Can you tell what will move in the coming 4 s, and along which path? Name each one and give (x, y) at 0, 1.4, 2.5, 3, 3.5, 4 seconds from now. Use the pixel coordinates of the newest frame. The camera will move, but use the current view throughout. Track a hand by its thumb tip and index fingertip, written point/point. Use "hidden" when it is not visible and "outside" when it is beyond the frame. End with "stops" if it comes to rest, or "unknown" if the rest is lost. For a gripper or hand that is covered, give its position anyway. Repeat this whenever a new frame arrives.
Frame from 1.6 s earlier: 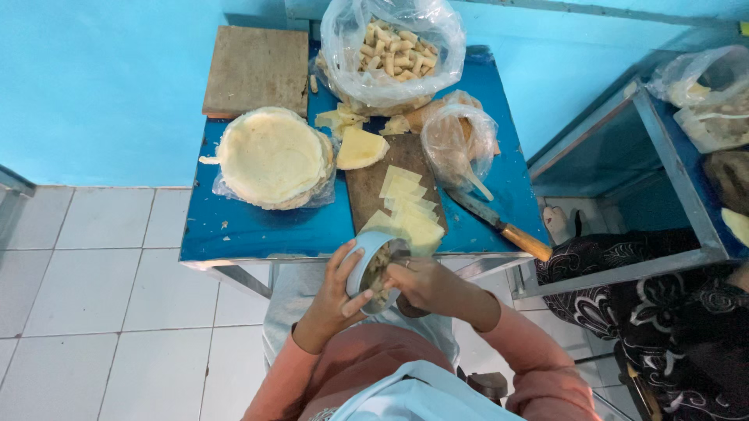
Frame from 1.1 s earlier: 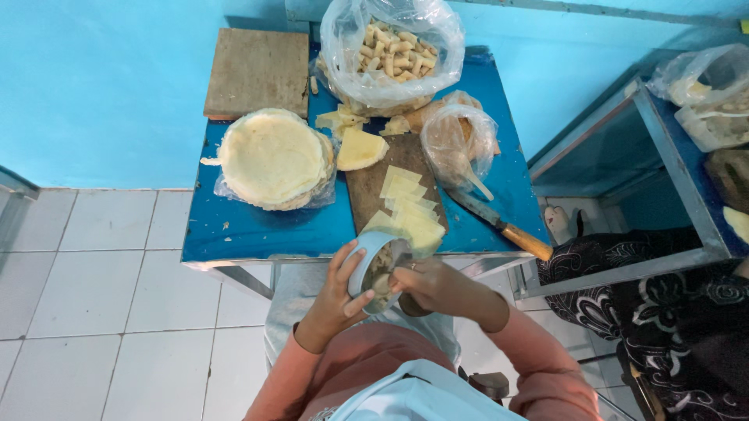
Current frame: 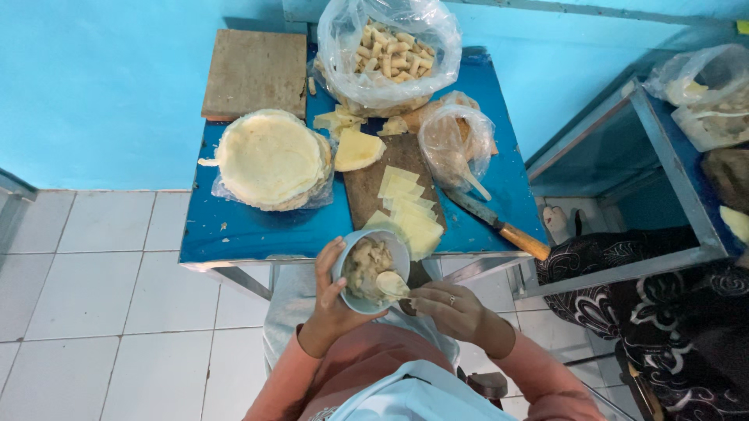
light blue bowl of paste: (371, 270) (351, 259) (364, 269) (357, 263) (380, 280) (372, 276)
white soup spoon: (398, 289) (420, 285) (389, 293) (388, 280) (390, 261) (385, 270)
left hand: (391, 305)/(344, 278) (375, 293)/(312, 260) (380, 304)/(345, 282) (381, 298)/(316, 266) (395, 323)/(346, 277) (391, 313)/(351, 289)
right hand: (423, 306)/(418, 299) (456, 292)/(449, 296) (427, 290)/(418, 277) (425, 309)/(418, 304) (411, 255)/(412, 237) (405, 285)/(383, 277)

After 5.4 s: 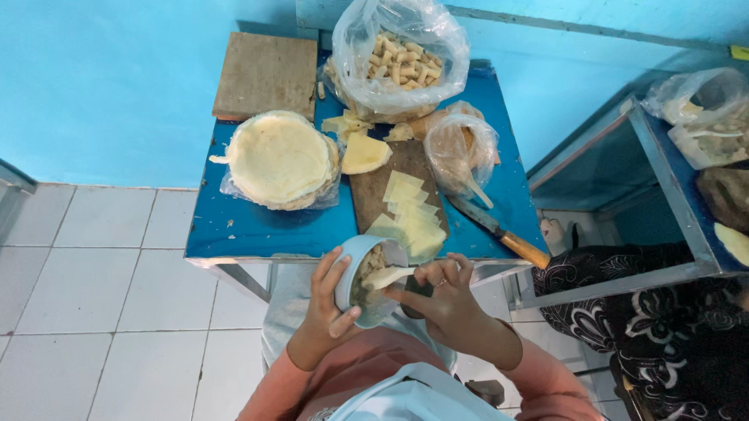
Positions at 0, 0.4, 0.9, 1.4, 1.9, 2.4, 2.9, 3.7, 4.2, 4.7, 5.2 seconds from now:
light blue bowl of paste: (371, 280) (369, 278) (369, 277) (371, 278) (366, 275) (359, 273) (356, 269) (320, 227) (297, 234) (298, 243) (298, 243)
white soup spoon: (389, 276) (391, 273) (390, 273) (389, 276) (386, 274) (386, 265) (385, 260) (352, 231) (329, 241) (331, 250) (331, 250)
left hand: (384, 310)/(360, 305) (380, 309)/(356, 304) (383, 312)/(355, 300) (376, 304)/(365, 303) (367, 306)/(362, 303) (362, 304)/(359, 313) (363, 300)/(359, 309) (340, 257)/(283, 212) (317, 271)/(253, 224) (391, 303)/(384, 279) (385, 278)/(382, 246)
right hand: (429, 305)/(388, 294) (429, 307)/(392, 296) (427, 301)/(404, 297) (418, 309)/(388, 291) (418, 308)/(381, 296) (413, 314)/(374, 282) (405, 343)/(368, 306) (477, 298)/(459, 278) (441, 258)/(429, 242) (399, 240)/(378, 223) (390, 247)/(389, 217)

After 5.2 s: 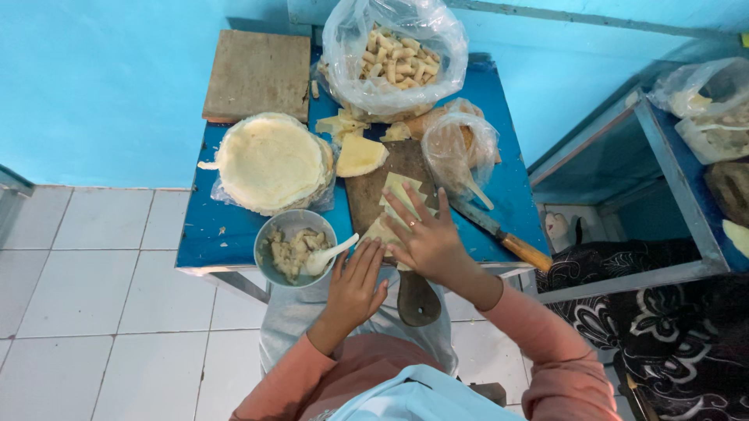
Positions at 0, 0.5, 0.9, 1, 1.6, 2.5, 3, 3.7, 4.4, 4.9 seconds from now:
left hand: (385, 280)/(381, 248) (382, 280)/(380, 247) (381, 281)/(380, 249) (385, 285)/(386, 253) (400, 284)/(407, 256) (400, 282)/(408, 255) (407, 273)/(406, 241) stops
right hand: (389, 248)/(388, 218) (391, 260)/(376, 227) (433, 230)/(405, 205) (460, 236)/(414, 216) (428, 257)/(411, 233) (420, 251)/(405, 222) (421, 237)/(403, 216) (420, 235)/(409, 213) (417, 235)/(403, 211) (416, 225)/(396, 208)

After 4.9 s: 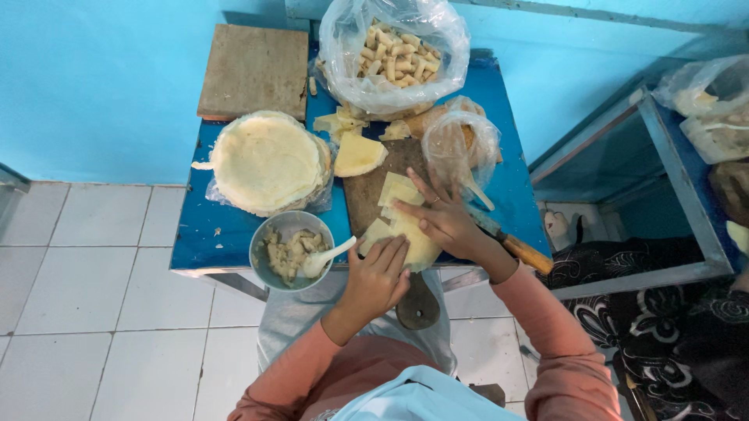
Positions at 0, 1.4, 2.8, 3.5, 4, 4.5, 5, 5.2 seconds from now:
left hand: (406, 273)/(406, 242) (341, 282)/(262, 275) (361, 289)/(326, 271) (418, 294)/(414, 263) stops
right hand: (415, 224)/(395, 207) (359, 216)/(315, 217) (429, 205)/(408, 193) (416, 218)/(410, 189) (411, 216)/(393, 194) (407, 199)/(397, 170) (400, 201)/(390, 167) (398, 213)/(396, 170)

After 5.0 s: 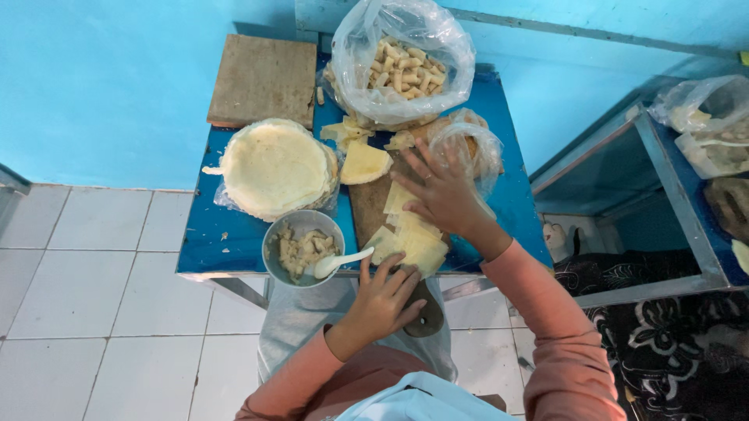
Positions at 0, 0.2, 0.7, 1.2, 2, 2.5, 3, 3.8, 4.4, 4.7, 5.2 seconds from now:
translucent plastic spoon: (477, 197) (477, 197) (477, 197) (477, 197) (469, 176) (468, 168) (507, 179) (407, 238) (408, 238) (414, 237) (485, 177)
left hand: (422, 303)/(418, 273) (422, 303)/(417, 274) (421, 304)/(418, 274) (415, 298)/(416, 278) (379, 270)/(359, 239) (373, 262)/(356, 236) (370, 257)/(363, 238) (370, 266)/(379, 244) (371, 263)/(378, 241) (371, 264)/(376, 242) (374, 257)/(375, 242)
right hand: (402, 210)/(394, 176) (400, 222)/(398, 179) (400, 205)/(390, 186) (482, 194)/(491, 161) (472, 168)/(475, 140) (491, 155)/(505, 132) (541, 179)/(561, 158) (433, 234)/(445, 210) (438, 242)/(453, 222) (445, 237)/(461, 213) (506, 190)/(532, 165)

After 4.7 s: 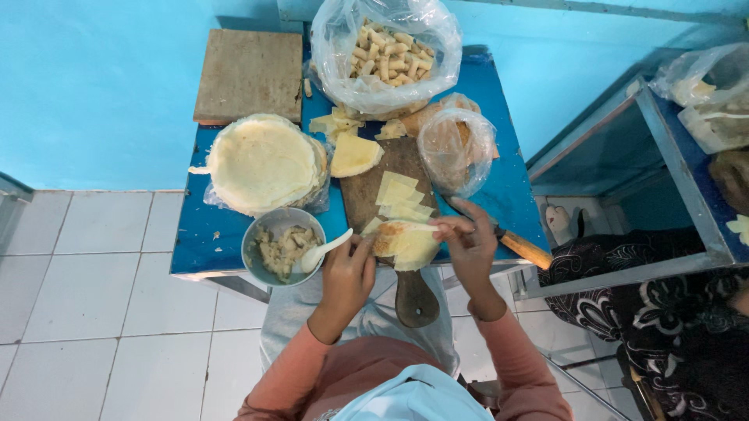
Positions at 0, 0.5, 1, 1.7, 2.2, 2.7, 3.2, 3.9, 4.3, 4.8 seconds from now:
translucent plastic spoon: (411, 227) (480, 163) hidden hidden hidden hidden hidden hidden hidden hidden
small yellow pastry wrapper: (377, 237) (379, 235) (381, 237) (380, 235) (380, 236) (379, 235) (378, 233) (376, 227) (374, 221) (372, 218)
left hand: (369, 256)/(373, 234) (371, 249)/(372, 233) (374, 251)/(374, 231) (376, 253)/(377, 240) (378, 263)/(377, 243) (376, 254)/(377, 245) (375, 245)/(373, 239) (370, 240)/(373, 234) (369, 236)/(369, 230) (362, 232)/(360, 208)
right hand: (442, 225)/(458, 201) (503, 175)/(528, 148) (403, 248)/(409, 211) (382, 254)/(389, 213) (390, 248)/(385, 213) (390, 245)/(383, 209) (388, 239)/(382, 224) (385, 234)/(376, 208) (382, 237)/(371, 212) (382, 229)/(367, 201)

